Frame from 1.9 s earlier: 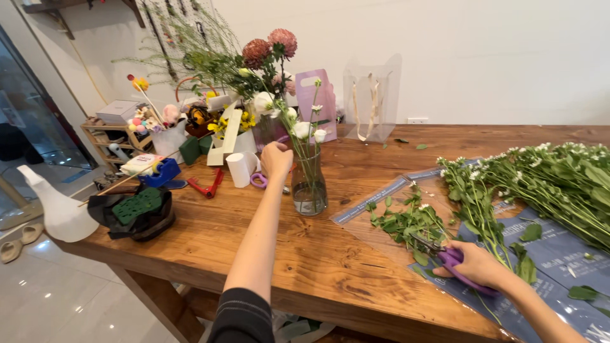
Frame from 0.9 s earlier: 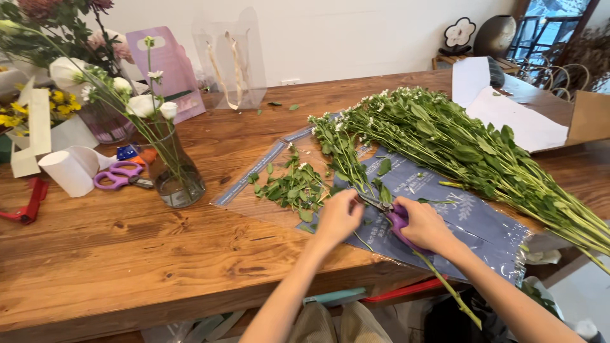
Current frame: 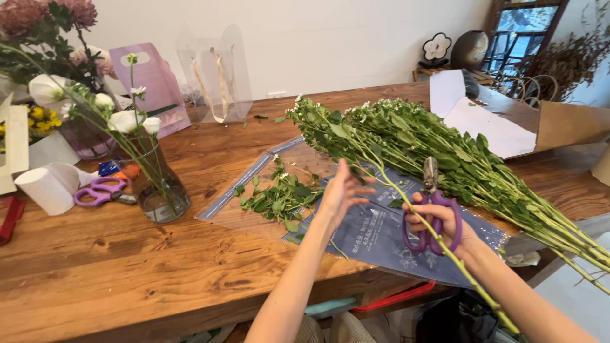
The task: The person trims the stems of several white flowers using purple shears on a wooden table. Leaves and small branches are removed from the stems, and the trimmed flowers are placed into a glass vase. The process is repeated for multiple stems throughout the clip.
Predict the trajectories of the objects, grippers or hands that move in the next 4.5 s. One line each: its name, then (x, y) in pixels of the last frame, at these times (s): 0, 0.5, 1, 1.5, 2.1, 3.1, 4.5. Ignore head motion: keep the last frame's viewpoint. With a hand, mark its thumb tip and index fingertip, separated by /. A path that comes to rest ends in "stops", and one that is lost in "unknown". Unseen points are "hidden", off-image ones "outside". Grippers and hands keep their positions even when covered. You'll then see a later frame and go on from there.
purple-handled shears: (432, 203) (398, 210) (401, 213) (400, 223) (373, 208) (376, 205) (352, 184)
long branching stem with small white flowers: (386, 179) (366, 199) (376, 208) (360, 201) (354, 215) (364, 219) (356, 216)
left hand: (343, 162)/(353, 170) (376, 204)/(370, 214) (348, 197)/(350, 200) (354, 184)/(342, 175) (351, 200)/(352, 201) (332, 196)/(331, 183) (329, 185)/(331, 183)
right hand: (414, 209)/(415, 197) (375, 221)/(385, 213) (382, 226)/(384, 217) (385, 239)/(388, 229) (353, 220)/(362, 206) (356, 216)/(365, 204) (333, 195)/(342, 188)

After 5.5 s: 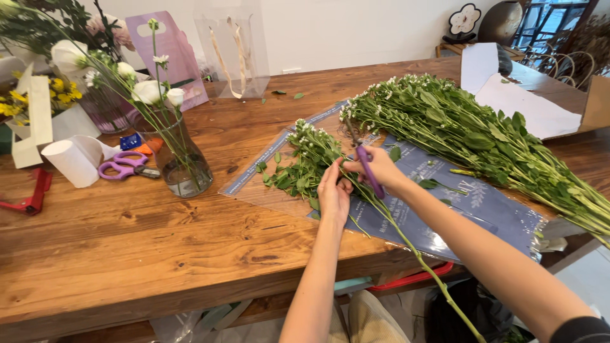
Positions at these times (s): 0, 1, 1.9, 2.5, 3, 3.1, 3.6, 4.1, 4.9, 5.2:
purple-handled shears: (363, 156) (409, 166) (384, 158) (389, 154) (385, 153) (384, 153) (381, 155) (377, 140) stops
long branching stem with small white flowers: (372, 198) (375, 196) (375, 194) (379, 196) (375, 194) (376, 194) (379, 196) stops
left hand: (335, 163)/(340, 160) (354, 169)/(351, 164) (363, 158)/(363, 157) (351, 154)/(346, 136) (356, 150)/(359, 148) (356, 152)/(354, 153) (352, 136)/(346, 134) (356, 134)/(354, 133) (358, 144)/(356, 142) (354, 142)/(356, 142)
right hand: (342, 166)/(354, 164) (385, 178)/(401, 171) (362, 165)/(372, 158) (365, 164)/(375, 155) (361, 160)/(369, 156) (361, 161)/(369, 155) (360, 165)/(368, 159) (352, 148)/(364, 141) stops

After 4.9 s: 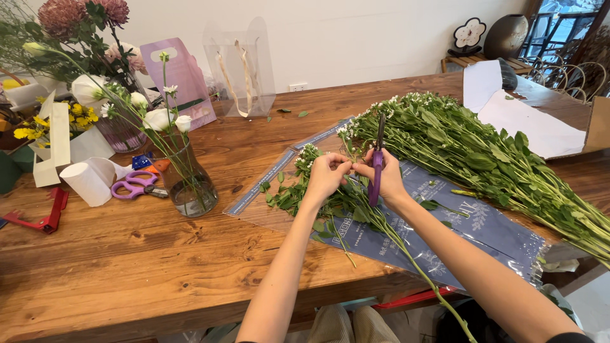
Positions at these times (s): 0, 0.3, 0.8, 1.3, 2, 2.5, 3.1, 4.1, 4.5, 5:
purple-handled shears: (377, 160) (374, 159) (373, 160) (372, 160) (372, 160) (376, 159) (392, 222) (413, 199) (400, 188) (400, 177)
long branching stem with small white flowers: (376, 215) (377, 215) (377, 216) (377, 216) (377, 217) (377, 216) (374, 216) (380, 228) (389, 227) (391, 221)
left hand: (352, 164)/(350, 162) (349, 162)/(350, 162) (338, 145)/(343, 137) (347, 151)/(344, 152) (352, 156)/(347, 163) (348, 149)/(346, 157) (351, 142)/(351, 146) (381, 215)/(376, 206) (387, 216)/(380, 207) (388, 222)/(386, 221)
right hand: (351, 166)/(365, 158) (346, 166)/(360, 159) (344, 168)/(360, 160) (342, 168)/(356, 161) (343, 167)/(357, 162) (350, 163)/(364, 157) (374, 239)/(389, 224) (392, 210)/(401, 201) (377, 194)/(387, 188) (379, 188)/(389, 180)

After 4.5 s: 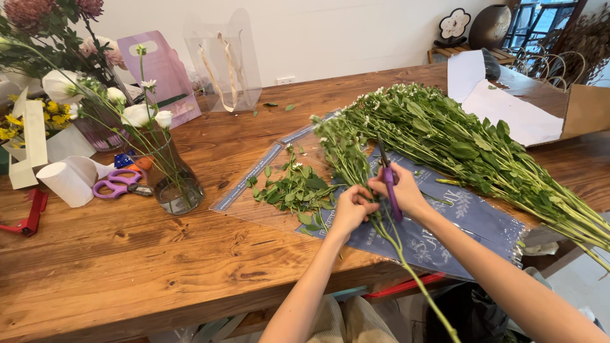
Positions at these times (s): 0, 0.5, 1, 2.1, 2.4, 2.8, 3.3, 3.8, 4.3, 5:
purple-handled shears: (389, 177) (389, 167) (388, 167) (386, 169) (398, 162) (391, 178) (388, 181) (388, 181) (377, 184) (376, 174)
left hand: (378, 205)/(371, 196) (378, 211)/(376, 210) (369, 192)/(372, 187) (370, 215)/(373, 215) (345, 212)/(350, 219) (354, 173)/(347, 172) (367, 181)/(367, 188) (320, 176)/(318, 175) (361, 189)/(359, 196) (353, 166)/(351, 167)
right hand: (366, 184)/(377, 178) (369, 178)/(379, 170) (367, 178)/(374, 170) (370, 177)/(379, 170) (378, 169)/(389, 163) (367, 189)/(377, 177) (365, 192)/(375, 182) (367, 192)/(376, 182) (357, 194)/(365, 185) (352, 185)/(361, 176)

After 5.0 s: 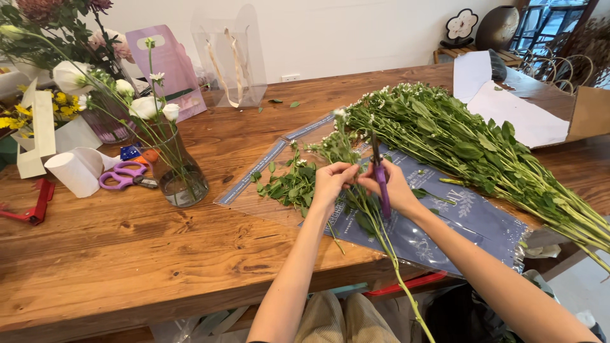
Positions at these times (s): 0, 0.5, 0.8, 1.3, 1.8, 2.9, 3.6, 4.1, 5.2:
purple-handled shears: (380, 174) (382, 171) (379, 171) (371, 172) (367, 174) (372, 172) (384, 170) stops
left hand: (358, 166)/(355, 167) (351, 164)/(353, 165) (347, 169)/(353, 175) (334, 180)/(329, 177) (350, 161)/(345, 160) (352, 158)/(345, 161) (342, 141)/(340, 127) (360, 142)/(348, 137) (314, 135)/(318, 130)

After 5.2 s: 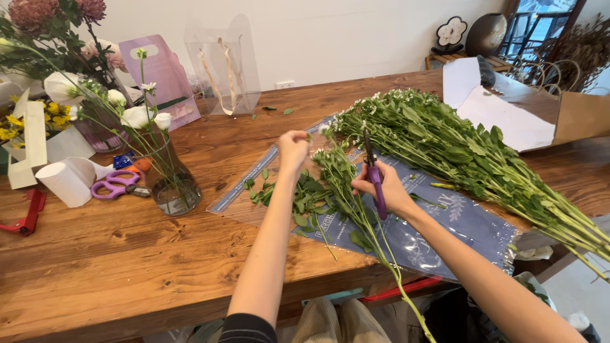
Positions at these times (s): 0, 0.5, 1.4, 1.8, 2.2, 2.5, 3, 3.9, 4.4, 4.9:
purple-handled shears: (375, 175) (376, 176) (394, 173) (414, 215) (399, 220) (388, 216) (394, 202) (389, 192) (400, 196) (390, 218)
long branching stem with small white flowers: (373, 226) (371, 224) (374, 224) (381, 228) (362, 210) (356, 209) (364, 196) (362, 194) (364, 188) (364, 214)
left hand: (307, 141)/(310, 136) (340, 156)/(338, 155) (310, 171)/(311, 169) (378, 203)/(367, 209) (348, 163)/(342, 167) (334, 161)/(329, 165) (361, 195)/(360, 198) (365, 191)/(355, 194) (340, 183)/(329, 156) (358, 219)/(353, 213)
right hand: (350, 184)/(361, 175) (350, 186)/(360, 179) (368, 184)/(379, 177) (388, 225)/(405, 217) (370, 231)/(382, 226) (362, 220)/(370, 220) (372, 217)/(381, 206) (365, 202)/(376, 191) (379, 204)/(387, 195) (377, 238)/(384, 220)

